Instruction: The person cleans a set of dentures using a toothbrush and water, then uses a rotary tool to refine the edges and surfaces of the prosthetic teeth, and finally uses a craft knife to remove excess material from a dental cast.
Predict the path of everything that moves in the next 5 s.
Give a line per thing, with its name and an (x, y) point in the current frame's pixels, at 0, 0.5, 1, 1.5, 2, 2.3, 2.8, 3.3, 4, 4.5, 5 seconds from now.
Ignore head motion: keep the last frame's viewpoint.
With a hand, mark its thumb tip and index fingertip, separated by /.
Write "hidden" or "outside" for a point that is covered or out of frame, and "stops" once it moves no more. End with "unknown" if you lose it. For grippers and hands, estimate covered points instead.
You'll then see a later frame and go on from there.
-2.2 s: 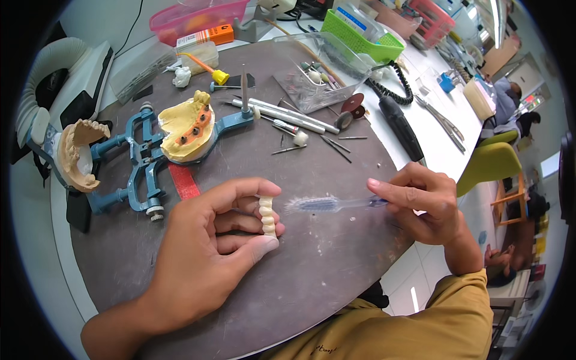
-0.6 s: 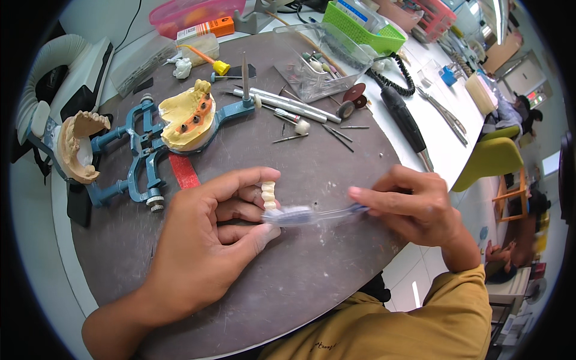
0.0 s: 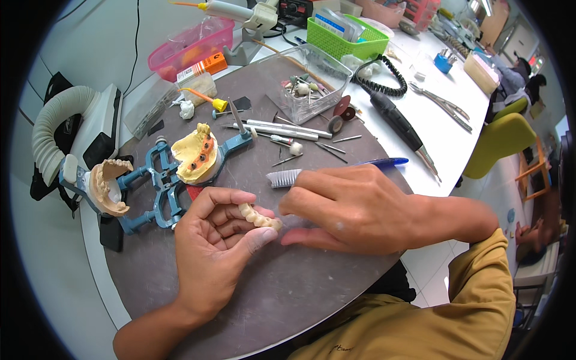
ivory dental bridge: (258, 219) (269, 213) (275, 214) (261, 208) (250, 201) (258, 207) (256, 206) (263, 207) (268, 206) stops
blue and clear toothbrush: (362, 165) (362, 165) (362, 165) (337, 174) (314, 204) (321, 191) (334, 169) stops
left hand: (269, 231)/(249, 198) (256, 225)/(247, 202) (265, 224)/(265, 188) (272, 225)/(261, 178) (272, 223)/(260, 181) (273, 221)/(261, 184) (268, 220)/(258, 185) (247, 207)/(246, 192) (251, 214)/(249, 198) (258, 226)/(246, 202) (259, 226)/(242, 201)
right hand: (293, 235)/(295, 213) (301, 213)/(299, 199) (301, 201)/(300, 186) (363, 173)/(359, 163) (341, 208)/(333, 194) (349, 193)/(338, 179) (349, 170)/(340, 154) (291, 215)/(293, 201) (297, 206)/(287, 184) (289, 212)/(280, 193) (294, 207)/(288, 195)

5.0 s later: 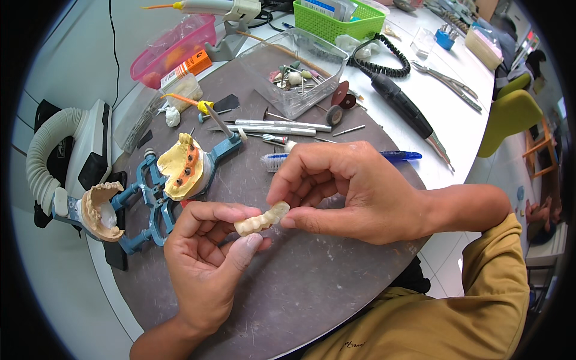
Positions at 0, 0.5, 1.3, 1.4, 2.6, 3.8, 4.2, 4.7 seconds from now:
ivory dental bridge: (263, 220) (263, 221) (257, 228) (260, 227) (264, 225) (272, 237) stops
black corded rotary tool: (408, 113) (408, 113) (408, 113) (408, 113) (388, 218) (380, 258) (380, 259) (379, 254)
left hand: (256, 239)/(235, 213) (254, 239)/(237, 216) (248, 221)/(241, 197) (251, 219)/(244, 195) (263, 241)/(265, 193) (274, 258)/(275, 200) stops
right hand: (292, 216)/(285, 203) (290, 222)/(285, 206) (391, 107)/(412, 114) (400, 102)/(425, 105) (302, 227)/(299, 197) (313, 244)/(320, 235) (313, 243)/(322, 236) (311, 240)/(318, 233)

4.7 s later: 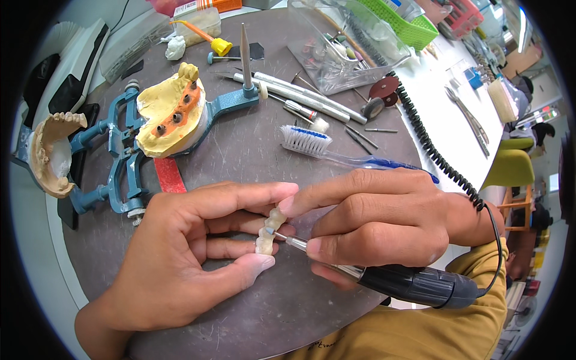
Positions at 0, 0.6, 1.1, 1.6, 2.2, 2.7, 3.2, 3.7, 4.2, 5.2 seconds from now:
right hand: (313, 248)/(329, 243) (310, 252)/(322, 249) (310, 254)/(319, 250) (311, 249)/(323, 242) (311, 250)/(323, 243) (310, 248)/(318, 247) (309, 248)/(320, 246) (312, 244)/(321, 242) (313, 253)/(325, 247) (322, 249)/(338, 241)

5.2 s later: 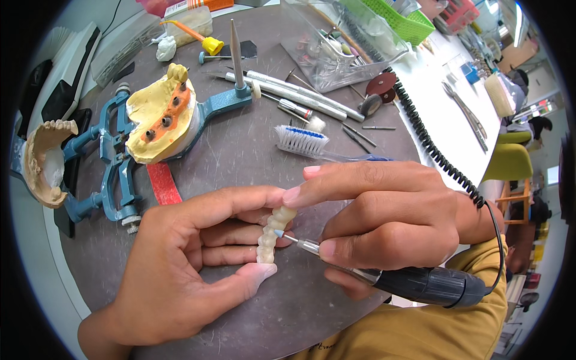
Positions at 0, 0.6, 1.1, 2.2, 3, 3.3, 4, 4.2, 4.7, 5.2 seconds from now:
black corded rotary tool: (398, 280) (392, 287) (394, 282) (398, 276) (396, 279) (399, 272) (402, 265) (411, 266) (404, 272) (400, 268)
right hand: (323, 250)/(339, 242) (314, 246)/(328, 247) (311, 246)/(330, 239) (318, 247)/(335, 234) (318, 254)/(329, 236) (318, 249)/(330, 230) (323, 250)/(330, 231) (332, 253)/(339, 230) (322, 253)/(331, 237) (318, 252)/(330, 233)

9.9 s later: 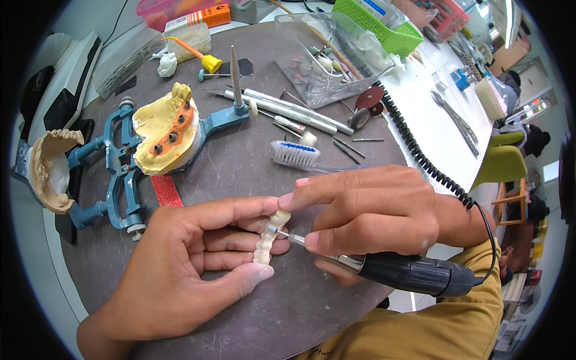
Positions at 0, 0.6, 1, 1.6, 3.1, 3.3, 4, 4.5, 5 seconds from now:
ivory dental bridge: (268, 236) (268, 234) (268, 228) (261, 214) (270, 217) (267, 225) (269, 228) (270, 227) (268, 216)
blue and clear toothbrush: (338, 169) (338, 169) (338, 169) (338, 169) (332, 226) (373, 225) (375, 178) (433, 193) (433, 193)
black corded rotary tool: (389, 269) (551, 174) (479, 130) (443, 136) stops
left hand: (273, 276)/(268, 202) (275, 273)/(271, 201) (275, 264)/(272, 196) (270, 253)/(267, 181) (276, 261)/(271, 189) (276, 262)/(271, 191) (273, 262)/(274, 196) (270, 253)/(265, 193) (241, 220)/(269, 200)
right hand: (316, 254)/(318, 238) (493, 115)/(442, 95) (458, 143)/(446, 124) (427, 138)/(440, 116) (378, 223)/(352, 204) (407, 222)/(387, 201) (399, 183)/(393, 164) (303, 220)/(279, 198) (306, 210)/(290, 190)

